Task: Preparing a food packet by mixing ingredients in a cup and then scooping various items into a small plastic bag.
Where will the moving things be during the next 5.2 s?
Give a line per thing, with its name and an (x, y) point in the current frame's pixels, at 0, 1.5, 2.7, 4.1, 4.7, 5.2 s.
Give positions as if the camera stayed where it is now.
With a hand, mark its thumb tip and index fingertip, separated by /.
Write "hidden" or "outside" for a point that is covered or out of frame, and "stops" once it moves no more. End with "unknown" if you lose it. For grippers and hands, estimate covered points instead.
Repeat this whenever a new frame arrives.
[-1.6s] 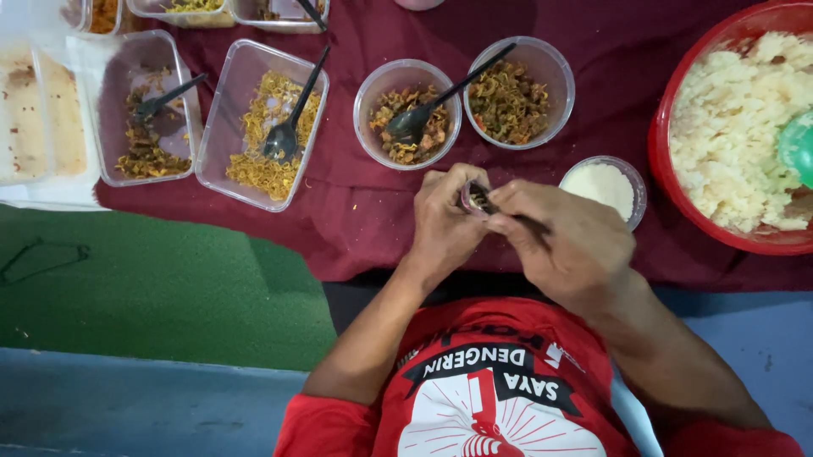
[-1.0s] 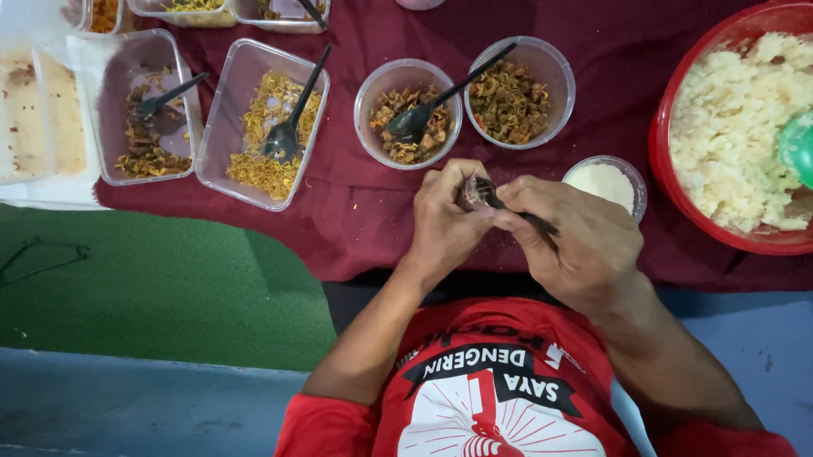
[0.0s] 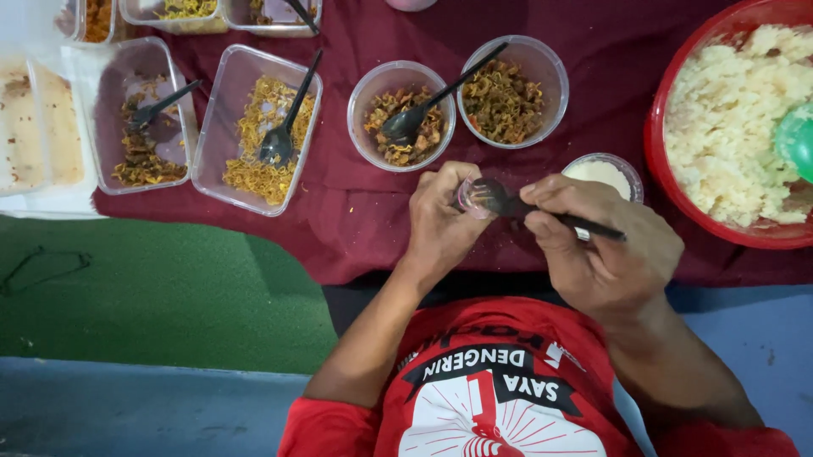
black plastic spork: (546, 213) (540, 108) (545, 79) (594, 69) (588, 137) (572, 153)
right hand: (538, 208)/(542, 200) (523, 108)/(521, 105) (540, 68)/(529, 70) (605, 36)/(593, 50) (600, 109)/(589, 119) (579, 128)/(568, 134)

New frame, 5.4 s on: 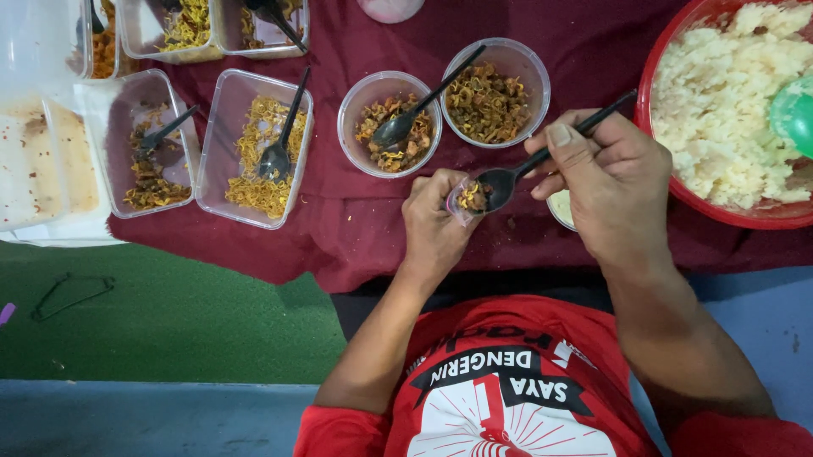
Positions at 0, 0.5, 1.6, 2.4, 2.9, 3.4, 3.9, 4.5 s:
black plastic spork: (553, 149) (547, 153) (506, 206) (504, 215) (518, 211) (510, 211) (502, 215) (516, 235)
left hand: (481, 198)/(469, 199) (485, 198)/(470, 191) (507, 211)/(476, 187) (496, 208)/(475, 193) (495, 210)/(476, 189) (493, 207)/(476, 200) (508, 219)/(477, 194) (504, 205)/(473, 202)
right hand: (552, 125)/(542, 134) (542, 136)/(534, 141) (496, 212)/(497, 192) (491, 218)/(489, 201) (504, 211)/(503, 196) (502, 213)/(502, 195) (487, 216)/(492, 203) (498, 237)/(507, 223)

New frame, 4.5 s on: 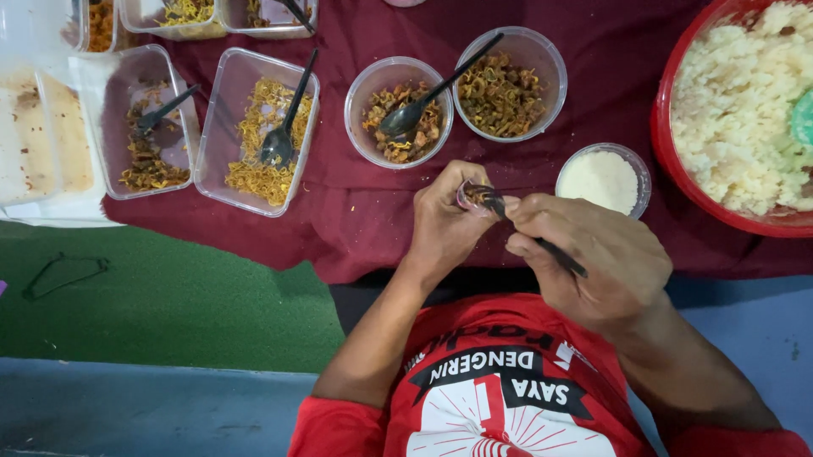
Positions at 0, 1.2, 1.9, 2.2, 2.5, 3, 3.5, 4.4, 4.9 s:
black plastic spork: (531, 234) (617, 99) (524, 112) (524, 113) (524, 112) (526, 107) (528, 102) (534, 87) (525, 84)
left hand: (515, 202)/(483, 197) (515, 199)/(483, 196) (510, 190)/(486, 189) stops
right hand: (512, 235)/(522, 220) (616, 88)/(607, 85) (512, 104)/(507, 104) (505, 111)/(502, 114) (508, 106)/(505, 109) (508, 98)/(515, 91) (517, 93)/(516, 97) (519, 87)/(521, 78) (516, 74)/(512, 83)

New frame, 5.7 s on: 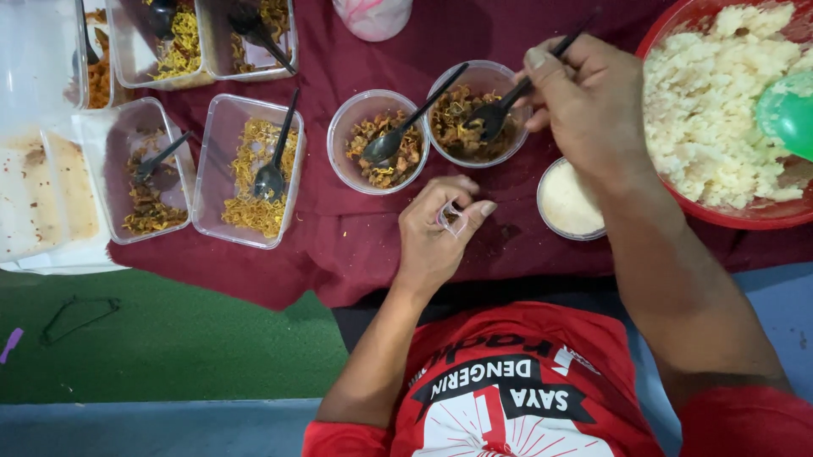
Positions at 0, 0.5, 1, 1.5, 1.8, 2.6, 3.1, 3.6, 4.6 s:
black plastic spork: (530, 81) (551, 72) (566, 65) (577, 58) (576, 58) (535, 144) (525, 160) (530, 169) (502, 196)
left hand: (488, 204)/(470, 211) (489, 204)/(470, 211) (491, 205)/(472, 211) (493, 205)/(472, 215) (494, 206)/(473, 214) (498, 219)/(469, 211) stops
right hand: (526, 55)/(520, 62) (555, 40)/(543, 55) (575, 35)/(568, 44) (592, 25)/(580, 41) (594, 22)/(581, 38) (545, 113)/(533, 120) (534, 131)/(524, 134) (529, 149)/(522, 156) (496, 194)/(497, 188)

